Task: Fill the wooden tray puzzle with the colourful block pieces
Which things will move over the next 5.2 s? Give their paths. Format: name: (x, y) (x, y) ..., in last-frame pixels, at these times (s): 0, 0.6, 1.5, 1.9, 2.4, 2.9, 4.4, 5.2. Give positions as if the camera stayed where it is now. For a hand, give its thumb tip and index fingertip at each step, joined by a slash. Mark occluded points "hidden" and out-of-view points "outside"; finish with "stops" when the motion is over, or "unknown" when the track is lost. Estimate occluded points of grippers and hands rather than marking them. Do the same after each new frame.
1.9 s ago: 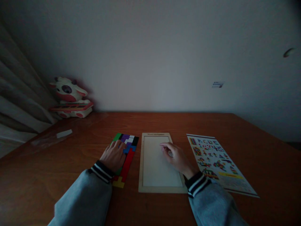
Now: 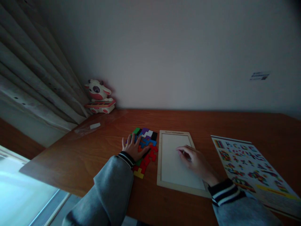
black bar piece: (153, 136) (153, 136) (153, 137) (151, 138) (150, 139) (149, 137) (174, 155) (177, 158)
left hand: (149, 148)/(141, 136) (152, 147)/(149, 135) (154, 138)/(156, 132) (153, 140)/(155, 135) (152, 140)/(154, 135) (153, 139)/(152, 132) (172, 159)/(170, 154) (150, 142)/(145, 139)

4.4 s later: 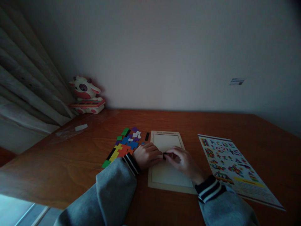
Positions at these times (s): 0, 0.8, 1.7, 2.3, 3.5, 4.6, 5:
left hand: (163, 159)/(161, 155) (141, 143)/(136, 140) (141, 144)/(141, 141) (142, 143)/(139, 138) (154, 149)/(159, 146) (155, 148)/(159, 147) (152, 152)/(159, 148)
right hand: (166, 156)/(165, 156) (170, 151)/(169, 153) (170, 151)/(169, 152) (169, 152)/(169, 153) (169, 153)/(168, 153) (167, 156)/(166, 153) (169, 157)/(167, 153)

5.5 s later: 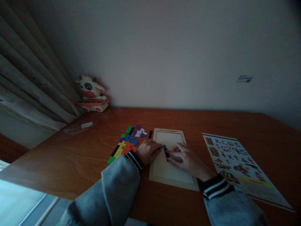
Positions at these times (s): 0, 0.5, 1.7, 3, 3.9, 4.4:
black bar piece: (167, 154) (161, 153) stops
red block piece: hidden hidden (148, 148) hidden (165, 159) (167, 154)
left hand: (159, 151)/(163, 146) (155, 147)/(160, 145) (149, 154)/(151, 145) (156, 149)/(160, 148) stops
right hand: (169, 159)/(165, 154) (163, 160)/(161, 153) (164, 156)/(159, 148) (164, 153)/(162, 147) (167, 154)/(170, 160) (170, 152)/(170, 156)

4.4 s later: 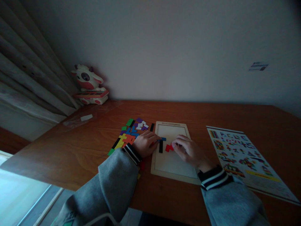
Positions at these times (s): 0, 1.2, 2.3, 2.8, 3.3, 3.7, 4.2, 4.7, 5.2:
red block piece: (169, 148) (168, 145) (166, 142) stops
left hand: (158, 142)/(161, 140) (159, 145)/(162, 144) (160, 146)/(163, 143) (156, 139)/(158, 138) (142, 137)/(135, 135) (144, 144)/(146, 141) (142, 146)/(148, 140) (145, 139)/(146, 140) (145, 140)/(143, 137)
right hand: (173, 145)/(172, 149) (173, 147)/(165, 141) (169, 143)/(166, 141) (170, 143)/(167, 141) (172, 142)/(169, 141) (172, 142)/(169, 141) (172, 142)/(169, 141) (175, 139)/(172, 137) (175, 139)/(172, 138)

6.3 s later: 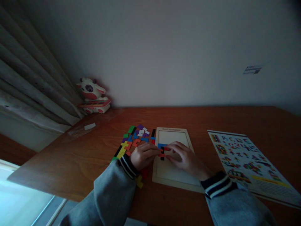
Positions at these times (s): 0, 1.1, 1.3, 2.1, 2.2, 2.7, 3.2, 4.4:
orange U-shaped piece: (164, 151) (183, 138) (183, 139) (180, 147) (179, 146) (178, 146) (176, 145) (172, 147)
left hand: (158, 154)/(163, 154) (163, 161)/(164, 157) (162, 161)/(163, 159) (162, 160)/(164, 159) (162, 160)/(164, 159) (162, 162)/(165, 156) (162, 163)/(166, 153) (161, 160)/(163, 153)
right hand: (168, 156)/(164, 148) (185, 139)/(183, 142) (185, 139)/(183, 142) (181, 142)/(179, 140) (182, 143)/(180, 141) (179, 150)/(176, 142) (176, 149)/(176, 142) (171, 150)/(172, 144)

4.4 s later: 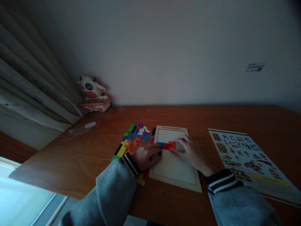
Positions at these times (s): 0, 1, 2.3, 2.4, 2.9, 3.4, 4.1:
second black bar piece: hidden hidden (147, 147) (147, 147) (147, 147) (147, 147) (154, 152)
left hand: (161, 158)/(163, 151) (161, 158)/(163, 151) (126, 150)/(127, 145) (127, 149)/(128, 145) (147, 141)/(148, 139) (149, 149)/(151, 145) (153, 152)/(157, 152)
right hand: (171, 149)/(172, 142) (171, 149)/(172, 142) (177, 142)/(175, 140) stops

